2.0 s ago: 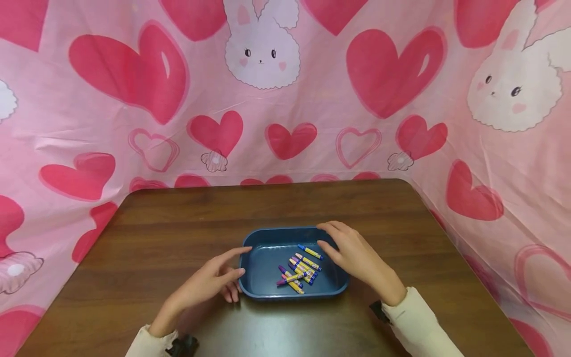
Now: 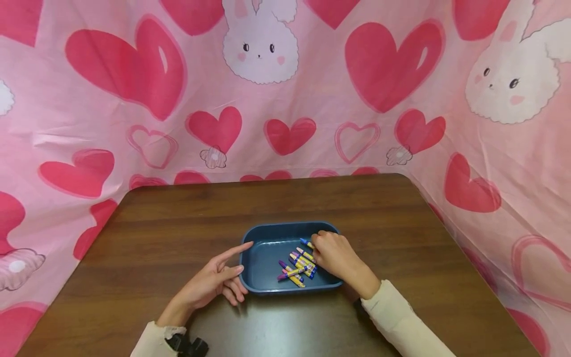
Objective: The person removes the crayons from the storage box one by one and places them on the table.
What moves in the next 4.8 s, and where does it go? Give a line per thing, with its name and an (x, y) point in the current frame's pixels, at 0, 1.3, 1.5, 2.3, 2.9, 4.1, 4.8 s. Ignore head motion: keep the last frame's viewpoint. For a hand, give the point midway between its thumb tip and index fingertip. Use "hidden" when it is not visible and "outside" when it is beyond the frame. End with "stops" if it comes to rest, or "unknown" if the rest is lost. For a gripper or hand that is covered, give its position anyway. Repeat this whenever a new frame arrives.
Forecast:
blue crayon with yellow wrapper: (310, 245) (354, 243) (357, 254) (356, 261) stops
right hand: (316, 251) (357, 248) (359, 260) (361, 268) (366, 264) (333, 241) (297, 258)

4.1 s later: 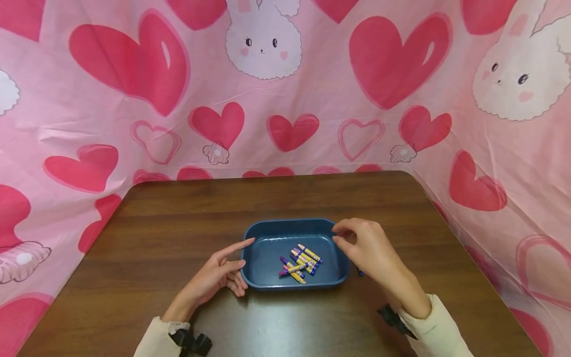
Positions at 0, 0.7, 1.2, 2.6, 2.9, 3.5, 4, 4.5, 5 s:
purple crayon with yellow wrapper: (294, 269) (294, 269) (292, 270) (295, 266) (298, 263) (309, 256) (325, 254) (343, 250) (364, 240)
right hand: (334, 238) (297, 254) (294, 272) (298, 269) (298, 266) (310, 262) (327, 259) (347, 256) (368, 248)

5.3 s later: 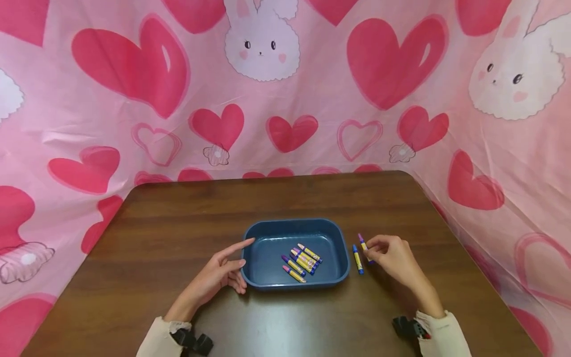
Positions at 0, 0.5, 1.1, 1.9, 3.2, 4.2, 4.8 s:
purple crayon with yellow wrapper: (364, 247) (362, 259) (361, 259) (360, 259) hidden (361, 257) (361, 257)
right hand: (368, 253) (365, 264) (363, 262) (363, 262) (323, 235) (308, 255) (309, 257)

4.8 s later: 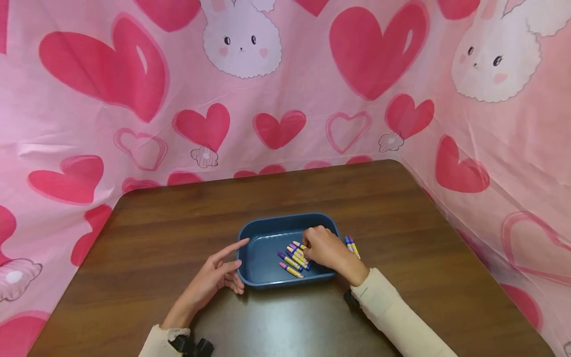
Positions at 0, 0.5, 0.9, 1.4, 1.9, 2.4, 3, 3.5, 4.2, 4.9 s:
peach crayon with yellow wrapper: (302, 247) (303, 244) (305, 236) (314, 236) (343, 223) (357, 228) (359, 246) stops
right hand: (304, 253) (303, 250) (304, 243) (314, 241) (345, 230) (360, 233) (361, 249) (360, 250) (360, 248) (354, 235)

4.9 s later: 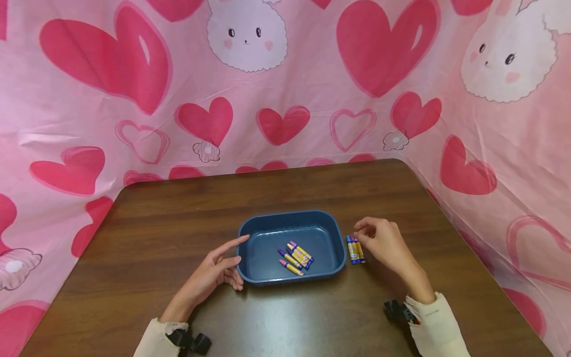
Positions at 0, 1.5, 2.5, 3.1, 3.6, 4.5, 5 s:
lilac-pink crayon with yellow wrapper: (302, 251) (302, 251) (301, 250) (301, 250) (300, 248) (317, 236) (344, 225)
right hand: (357, 235) (302, 252) (302, 257) (301, 256) (300, 254) (318, 241) (348, 231)

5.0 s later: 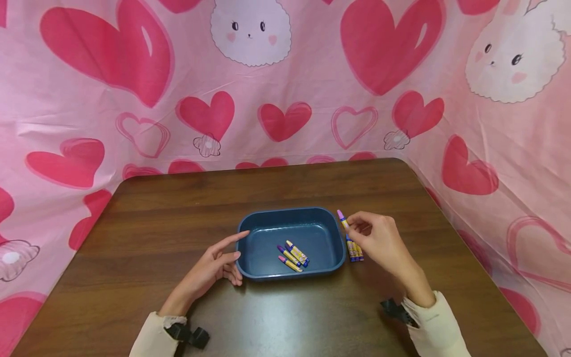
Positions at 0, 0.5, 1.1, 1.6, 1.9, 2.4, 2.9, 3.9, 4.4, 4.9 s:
lilac-pink crayon with yellow wrapper: (344, 223) (357, 231) (363, 245) stops
right hand: (348, 229) (360, 237) (365, 250) (365, 249) (365, 249) (365, 249) (365, 250) (356, 228) (319, 220) (296, 238)

